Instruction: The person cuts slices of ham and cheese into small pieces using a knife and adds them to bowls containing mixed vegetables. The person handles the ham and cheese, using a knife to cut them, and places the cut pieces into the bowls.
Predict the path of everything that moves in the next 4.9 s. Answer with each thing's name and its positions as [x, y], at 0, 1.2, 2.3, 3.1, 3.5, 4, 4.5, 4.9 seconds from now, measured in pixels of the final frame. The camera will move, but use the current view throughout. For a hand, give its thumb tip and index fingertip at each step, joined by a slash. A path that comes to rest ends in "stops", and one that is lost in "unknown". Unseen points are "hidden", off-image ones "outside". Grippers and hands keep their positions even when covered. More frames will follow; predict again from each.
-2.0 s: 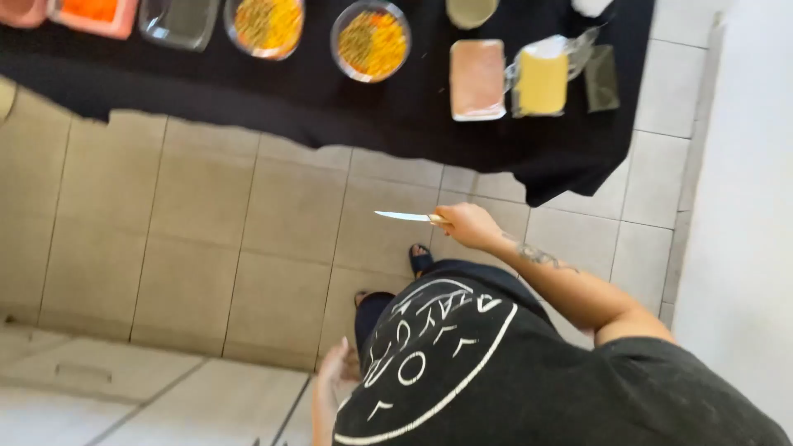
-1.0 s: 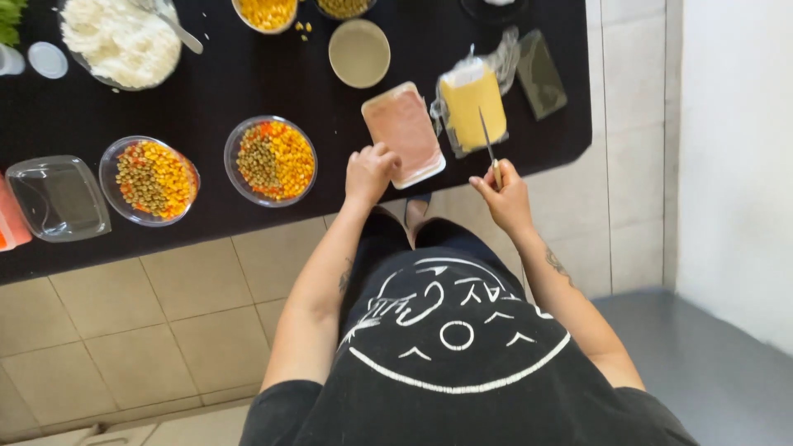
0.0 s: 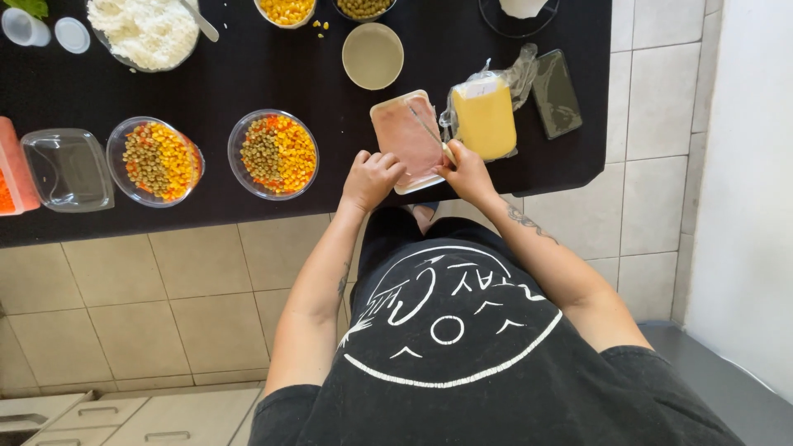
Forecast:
small knife with wooden handle: [432, 134] [419, 123] [390, 111] [388, 79] [387, 85] [400, 91] [487, 119] [499, 132]
pink ham slice: [408, 140] [412, 144] [402, 130] [400, 106] [393, 100] [391, 114] [455, 142] [464, 152]
left hand: [398, 167]/[397, 171] [400, 150]/[396, 148] [399, 142]/[390, 128] [389, 110]/[383, 107] [379, 111]/[374, 100] [384, 114]/[376, 100] [398, 175]/[393, 172] [401, 168]/[393, 166]
right hand: [436, 171]/[447, 164] [428, 146]/[435, 134] [409, 132]/[417, 122] [408, 111]/[413, 96] [403, 103]/[407, 94] [406, 121]/[413, 110] [464, 151]/[484, 148] [474, 162]/[496, 161]

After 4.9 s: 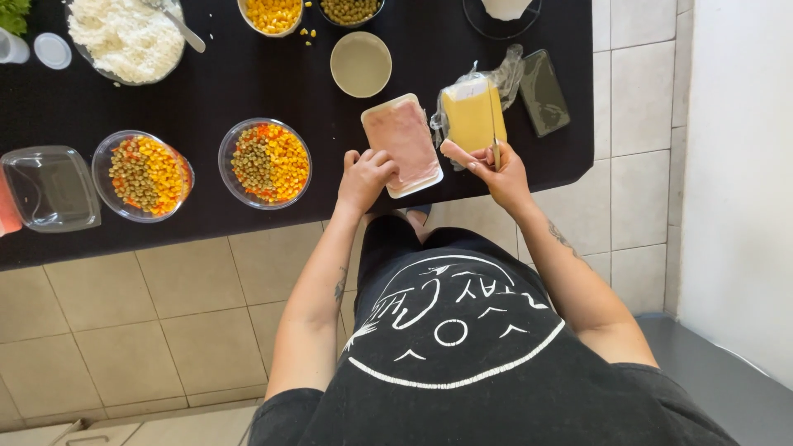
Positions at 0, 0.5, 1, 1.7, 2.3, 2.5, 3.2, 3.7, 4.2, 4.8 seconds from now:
small knife with wooden handle: [494, 134] [492, 133] [403, 154] [404, 139] [391, 139] [385, 123] [381, 100] [376, 91] [405, 152] [413, 148]
pink ham slice: [460, 155] [457, 151] [414, 182] [412, 180] [412, 180] [412, 180] [412, 180] [412, 180] [412, 179] [420, 168]
pink ham slice: [403, 146] [401, 150] [398, 151] [397, 154] [389, 144] [386, 131] [377, 95] [368, 80] [400, 157] [403, 170]
left hand: [398, 173]/[390, 171] [390, 162]/[390, 158] [396, 168]/[390, 165] [389, 160]/[387, 155] [382, 150]/[382, 151] [385, 143]/[383, 144] [386, 125]/[376, 115] [371, 113]/[366, 102] [398, 177]/[394, 167] [412, 175]/[411, 160]
right hand: [471, 164]/[493, 162] [466, 163]/[488, 161] [420, 183]/[429, 169] [420, 154]/[421, 143] [413, 153]/[415, 142] [406, 143]/[412, 134] [395, 116]/[401, 106] [396, 105]/[398, 97] [421, 170]/[429, 161] [427, 178]/[433, 159]

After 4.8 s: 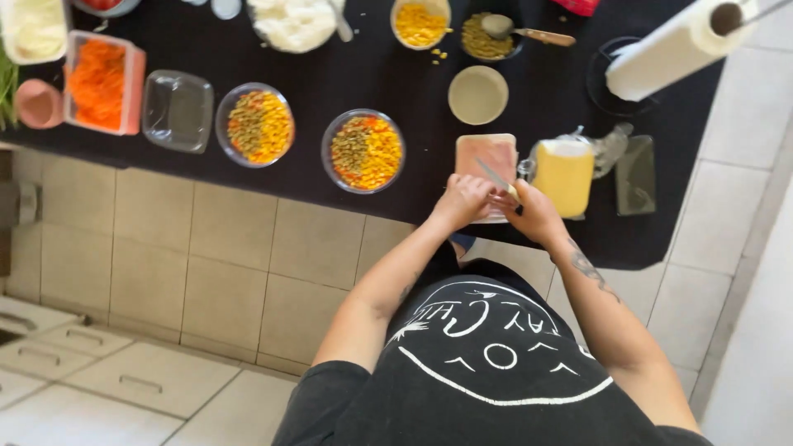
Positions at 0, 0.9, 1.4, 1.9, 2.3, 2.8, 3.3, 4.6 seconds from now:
small knife with wooden handle: [499, 181] [360, 167] [308, 154] [331, 152] [315, 155] [324, 161] [320, 158] [321, 165]
pink ham slice: [494, 202] [321, 169] [313, 172] [328, 170] [332, 168] [333, 165] [334, 163] [332, 172]
pink ham slice: [494, 196] [305, 163] [295, 167] [313, 166] [319, 163] [323, 162] [325, 159] [320, 167]
left hand: [487, 205]/[492, 191] [296, 168]/[306, 160] [290, 170]/[298, 169] [308, 162]/[313, 162] [310, 161]/[314, 161] [313, 159]/[315, 150] [316, 155]/[314, 152] [312, 171]/[314, 168]
right hand: [502, 213]/[514, 198] [367, 187]/[363, 182] [303, 165]/[313, 184] [336, 162]/[324, 181] [311, 158]/[312, 184] [321, 166]/[318, 185] [323, 162]/[312, 176] [323, 163]/[317, 190]

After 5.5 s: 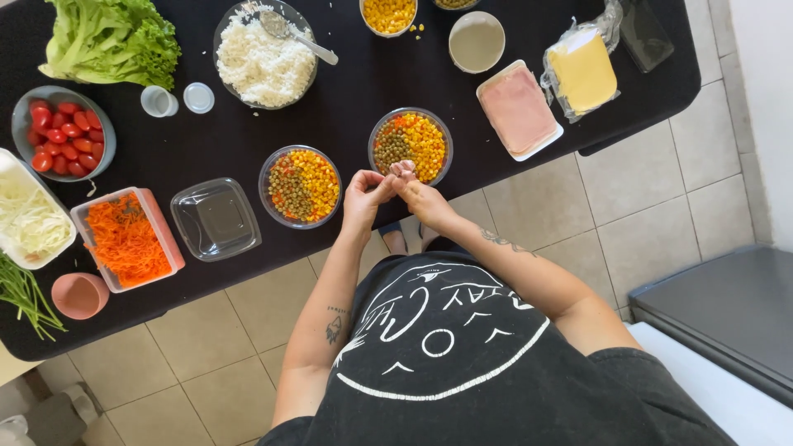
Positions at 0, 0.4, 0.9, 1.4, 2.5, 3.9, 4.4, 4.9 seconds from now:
small knife with wooden handle: [394, 177] [397, 175] [395, 183] [388, 129] [387, 118] [370, 113] [380, 110] [381, 119]
clear round bowl of corn, peas and carrot: [410, 149] [410, 149] [410, 149] [403, 88] stops
pink ham slice: [395, 177] [397, 178] [395, 189] [381, 133] [385, 121] stops
pink ham slice: [398, 175] [399, 176] [398, 187] [384, 131] [387, 120] stops
left hand: [393, 175]/[384, 178] [397, 184]/[390, 180] [399, 192]/[387, 187] [381, 127]/[371, 131] [381, 117]/[373, 114] stops
right hand: [397, 167]/[403, 196] [394, 164]/[400, 193] [398, 174]/[404, 202] [396, 113]/[407, 142] [398, 106]/[402, 138] [382, 124]/[399, 145] [381, 131]/[404, 124] [384, 115]/[397, 141]

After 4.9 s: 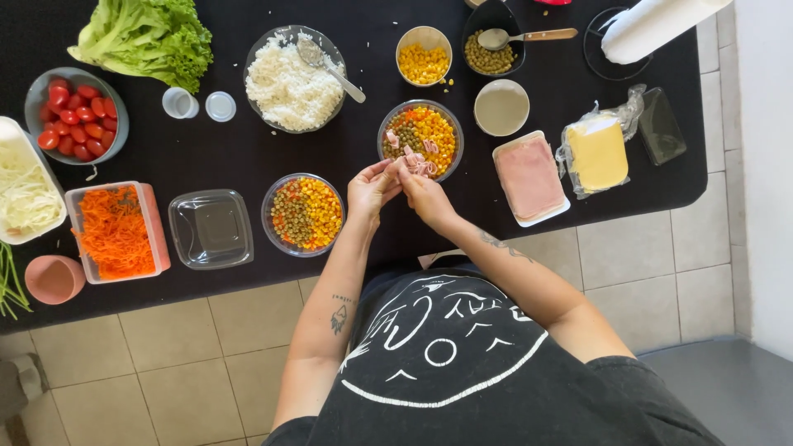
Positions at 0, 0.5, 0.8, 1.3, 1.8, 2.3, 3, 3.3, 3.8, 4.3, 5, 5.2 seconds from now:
small knife with wooden handle: [398, 168] [426, 156] [427, 122] [424, 130] [417, 134] [427, 138] [561, 153] [582, 172] [560, 186] [562, 181] [542, 165] [545, 176]
pink ham slice: [398, 167] [416, 164] stops
pink ham slice: [400, 166] [419, 165] stops
left hand: [396, 164]/[390, 160] [415, 169]/[413, 156] [403, 160]/[400, 151] [387, 154]/[391, 140] [408, 155]/[391, 138] [393, 154]/[399, 141] [491, 195]/[495, 184] [518, 220]/[526, 205] [532, 214]/[527, 207] [532, 209]/[530, 206] [531, 194]/[529, 188] [534, 201]/[528, 194]
right hand: [402, 165]/[409, 192] [430, 157]/[441, 168] [433, 154]/[444, 140] [431, 166]/[438, 152] [425, 167]/[430, 152] [428, 170]/[437, 161] [556, 182]/[560, 167] [573, 195]/[580, 185] [566, 206]/[569, 194] [568, 206]/[572, 192] [553, 184]/[557, 173] [556, 194]/[558, 179]

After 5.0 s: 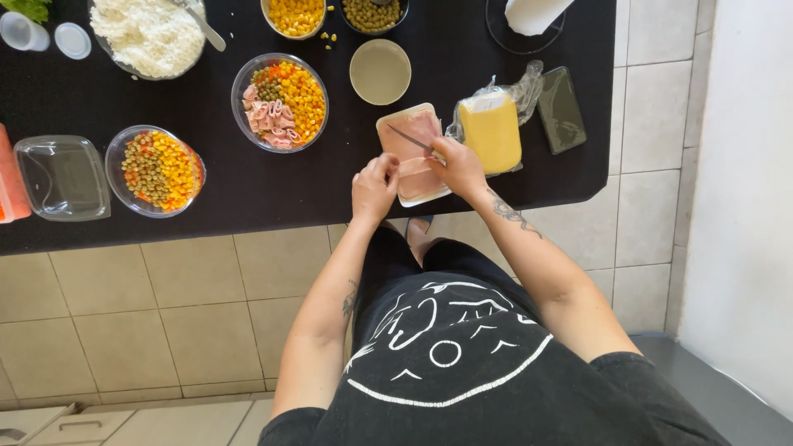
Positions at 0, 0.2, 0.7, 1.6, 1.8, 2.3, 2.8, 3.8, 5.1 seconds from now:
small knife with wooden handle: [415, 141] [419, 154] [419, 134] [412, 114] [414, 111] [412, 93] [413, 92] [475, 116] [483, 139]
pink ham slice: [415, 165] [416, 167] [418, 155] [414, 136] [410, 128] [401, 113] [401, 109] [455, 129] [462, 153]
left hand: [398, 172]/[396, 165] [404, 180]/[397, 172] [406, 160]/[400, 158] [405, 144]/[399, 138] [398, 131]/[388, 123] [390, 120]/[382, 111] [382, 134]/[379, 106] [409, 188]/[400, 189] [410, 195]/[410, 189]
right hand: [427, 164]/[430, 152] [430, 175]/[433, 159] [430, 154]/[437, 143] [420, 137]/[423, 124] [419, 133]/[424, 119] [416, 111]/[420, 103] [417, 109]/[421, 99] [471, 137]/[475, 126] [475, 156]/[480, 149]

